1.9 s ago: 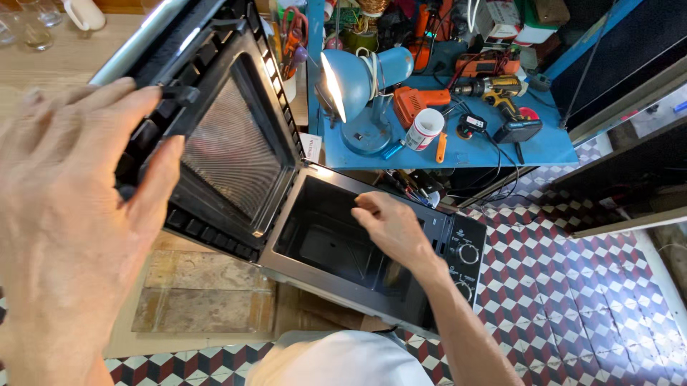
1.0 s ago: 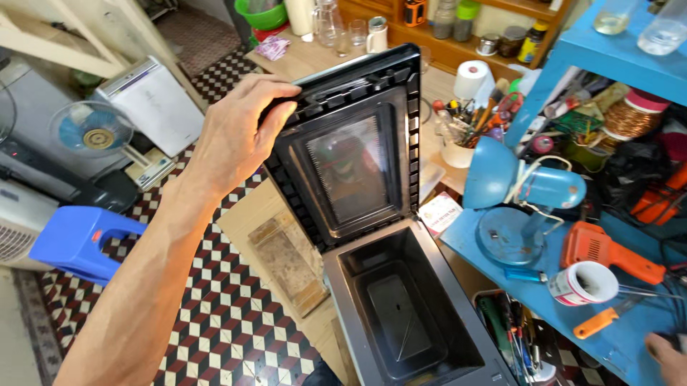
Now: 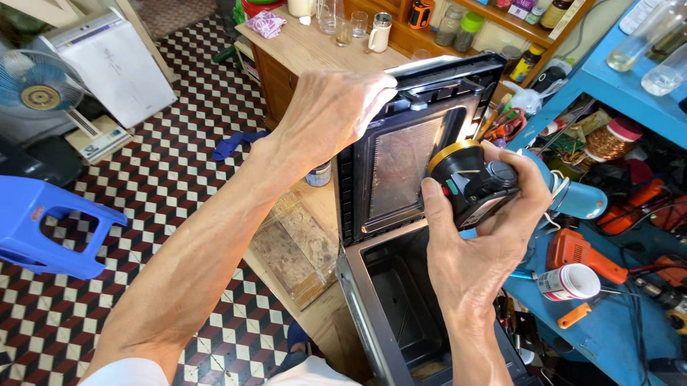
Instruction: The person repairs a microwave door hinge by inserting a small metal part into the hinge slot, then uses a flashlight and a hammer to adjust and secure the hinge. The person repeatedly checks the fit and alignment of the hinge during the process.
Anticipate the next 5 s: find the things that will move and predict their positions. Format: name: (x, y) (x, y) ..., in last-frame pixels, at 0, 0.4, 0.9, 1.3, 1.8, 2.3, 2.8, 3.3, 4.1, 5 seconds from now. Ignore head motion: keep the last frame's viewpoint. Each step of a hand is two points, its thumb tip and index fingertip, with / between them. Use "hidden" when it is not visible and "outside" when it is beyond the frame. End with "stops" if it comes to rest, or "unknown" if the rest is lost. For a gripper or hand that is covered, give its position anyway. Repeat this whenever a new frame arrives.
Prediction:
black microwave door: (406, 159) (404, 158) (414, 164) (418, 149) (416, 144) (416, 141) (425, 139) (422, 140) (410, 129) (406, 130)
black flashlight with gold rim: (472, 184) (429, 194) (498, 220) (495, 212) (466, 195) (448, 188) (445, 187) (459, 178) (441, 154) (440, 147)
black hooked door latch bar: (440, 91) (438, 94) (435, 100) (426, 104) (420, 96) (407, 82) (419, 73) (437, 62) (440, 57) (438, 49)
left hand: (389, 95)/(384, 84) (381, 93)/(401, 63) (387, 107)/(407, 89) (386, 113)/(391, 96) (371, 112)/(382, 98) (369, 95)/(364, 92) (389, 91)/(386, 75) (402, 86)/(397, 67) (397, 81)/(390, 63) (397, 71)/(386, 58)
right hand: (426, 185)/(506, 155) (395, 195)/(463, 159) (436, 210)/(524, 191) (427, 207)/(504, 189) (406, 196)/(470, 178) (390, 193)/(455, 167) (391, 190)/(457, 167) (407, 185)/(478, 148) (403, 167)/(467, 123) (403, 161)/(471, 112)

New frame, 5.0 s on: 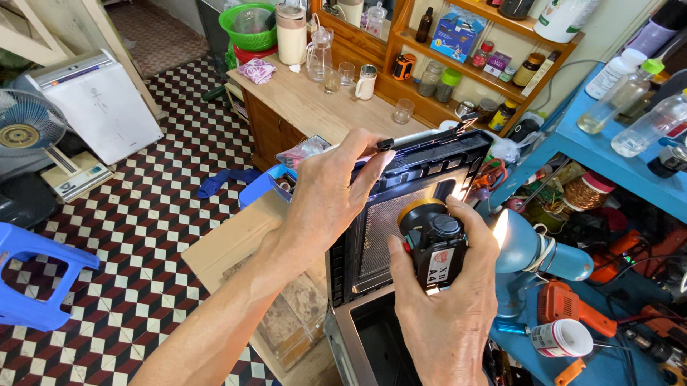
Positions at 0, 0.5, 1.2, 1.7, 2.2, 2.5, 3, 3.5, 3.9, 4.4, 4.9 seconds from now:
black microwave door: (397, 209) (396, 208) (407, 204) (406, 205) (415, 219) (413, 212) (414, 206) (413, 206) (418, 213) (418, 220) (418, 220)
black flashlight with gold rim: (433, 241) (428, 239) (409, 239) (429, 225) (471, 234) (460, 236) (454, 237) (455, 236) (464, 238) (473, 248) (461, 247)
black hooked door latch bar: (426, 136) (423, 136) (416, 140) (413, 138) (402, 238) (398, 231) (396, 217) (394, 215) (399, 216) (402, 203) (403, 201)
left hand: (388, 157)/(377, 143) (388, 156)/(380, 142) (384, 158)/(374, 146) (380, 159)/(372, 143) (379, 237)/(365, 223) (385, 228)/(368, 218) (389, 218)/(378, 201) (386, 219)/(375, 210) (385, 216)/(381, 202) (370, 209)/(375, 176) (362, 203)/(368, 186)
right hand: (395, 245)/(461, 203) (394, 243)/(458, 201) (381, 246)/(435, 209) (395, 229)/(453, 199) (428, 236)/(493, 208) (420, 243)/(485, 209) (418, 246)/(476, 207) (420, 244)/(474, 207) (427, 245)/(486, 209) (435, 254)/(497, 221) (423, 256)/(482, 220)

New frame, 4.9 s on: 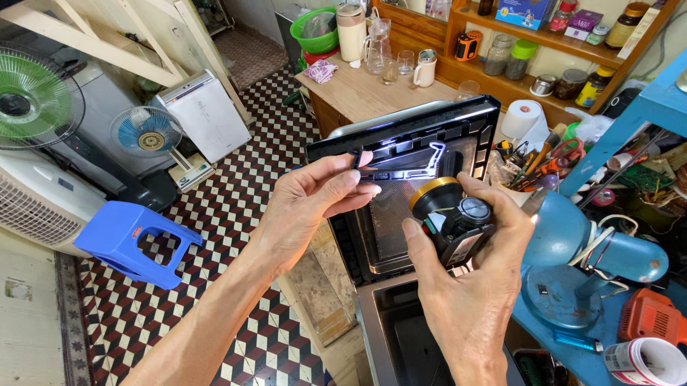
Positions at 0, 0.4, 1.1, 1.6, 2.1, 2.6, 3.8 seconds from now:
black microwave door: (403, 193) (403, 193) (403, 193) (403, 193) (409, 187) (412, 187) (413, 173)
black flashlight with gold rim: (452, 220) (446, 218) (442, 215) (439, 242) (413, 247) (429, 252) (448, 227)
black hooked door latch bar: (399, 173) (398, 173) (399, 160) (405, 191) (375, 199) (374, 196) (377, 188)
left hand: (350, 174)/(366, 159) (350, 172)/(367, 156) (355, 186)/(358, 168) (364, 211)/(371, 195) (345, 209)/(345, 195) (355, 200)/(349, 178) (373, 197)/(365, 185)
right hand: (409, 228)/(477, 188) (402, 226)/(466, 183) (402, 224)/(465, 180) (399, 247)/(466, 209) (374, 255)/(438, 218) (387, 262)/(454, 219) (408, 235)/(473, 191)

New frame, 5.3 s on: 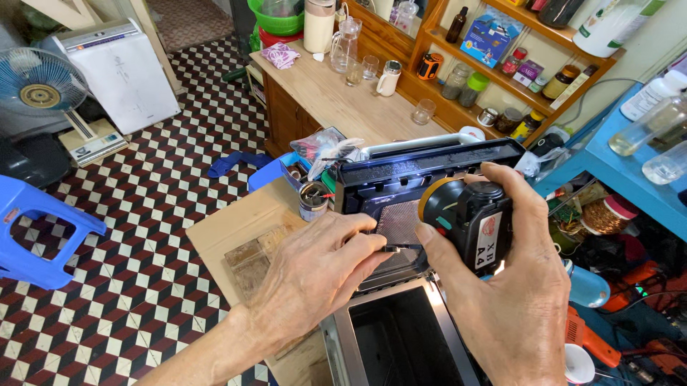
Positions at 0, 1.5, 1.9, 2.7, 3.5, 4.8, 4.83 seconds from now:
black flashlight with gold rim: (468, 221) (519, 221) (502, 221) (475, 251) (512, 248) (518, 246) (518, 246)
black hooked door latch bar: (400, 248) (419, 208) (411, 207) (405, 225) (441, 199) (453, 166) (453, 165)
left hand: (383, 261)/(377, 240) (394, 254)/(394, 227) (385, 240)/(388, 226) (393, 240)/(396, 224) (406, 219)/(415, 216) (405, 193)/(415, 193) (405, 193)/(415, 193)
right hand: (427, 232)/(494, 170) (477, 222)/(547, 176) (465, 226)/(528, 181) (444, 256)/(498, 213) (475, 256)/(537, 214) (481, 255)/(540, 214) (481, 255)/(540, 214)

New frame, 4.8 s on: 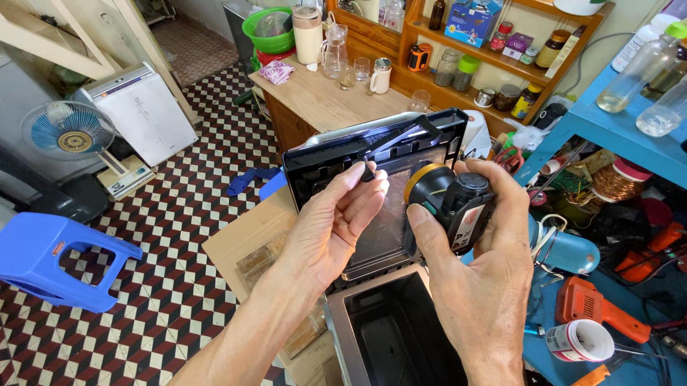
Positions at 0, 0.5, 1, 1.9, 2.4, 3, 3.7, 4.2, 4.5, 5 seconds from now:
black flashlight with gold rim: (451, 202) (450, 205) (447, 202) (407, 205) (430, 202) (434, 212) (393, 237) (389, 229) (386, 221) (379, 220)
black hooked door latch bar: (397, 137) (399, 153) (404, 151) (400, 148) (400, 147) (393, 174) (327, 220) (315, 217) (299, 217) (283, 216)
left hand: (353, 170)/(368, 170) (367, 179)/(377, 169) (371, 181)/(379, 170) (361, 181)/(375, 166) (369, 177)/(377, 167) (364, 206)/(371, 195) (316, 236)/(314, 223) (307, 226)/(285, 186) (292, 227)/(272, 190) (274, 228)/(265, 195)
right hand: (415, 215)/(470, 167) (417, 216)/(468, 173) (414, 215)/(467, 167) (370, 216)/(422, 168) (398, 216)/(446, 168) (402, 228)/(456, 182) (375, 246)/(410, 213) (377, 237)/(398, 206) (371, 230)/(393, 198) (360, 226)/(384, 189)

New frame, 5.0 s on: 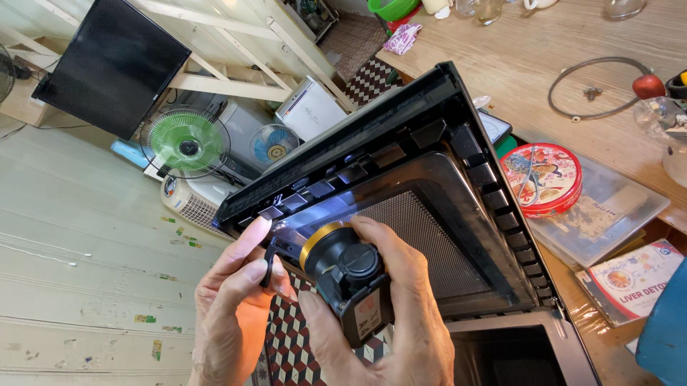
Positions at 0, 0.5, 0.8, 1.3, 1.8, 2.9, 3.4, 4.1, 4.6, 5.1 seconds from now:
black microwave door: (397, 209) (395, 207) (390, 208) (383, 209) (391, 208) (402, 227) stops
black flashlight with gold rim: (347, 279) (337, 281) (336, 280) (333, 287) (378, 312) (331, 312) (356, 310) (465, 299) (480, 309) (469, 345)
black hooked door latch bar: (281, 249) (286, 251) (288, 250) (291, 250) (327, 270) (379, 265) (409, 264) (538, 260) (577, 280) (566, 309)
left hand: (256, 269)/(261, 224) (260, 269)/(268, 226) (264, 270)/(272, 227) (268, 270)/(275, 226) (304, 289)/(310, 265) (259, 228)/(253, 178) (265, 221)/(254, 179) (281, 213)/(279, 155) (284, 202)/(288, 157) (283, 200)/(289, 151)
right hand: (306, 291)/(365, 220) (294, 294)/(359, 221) (297, 291)/(358, 222) (294, 308)/(364, 228) (345, 340)/(390, 274) (288, 332)/(354, 272) (306, 327)/(380, 271) (401, 304)/(509, 262) (408, 311)/(530, 276) (399, 355)/(524, 310)

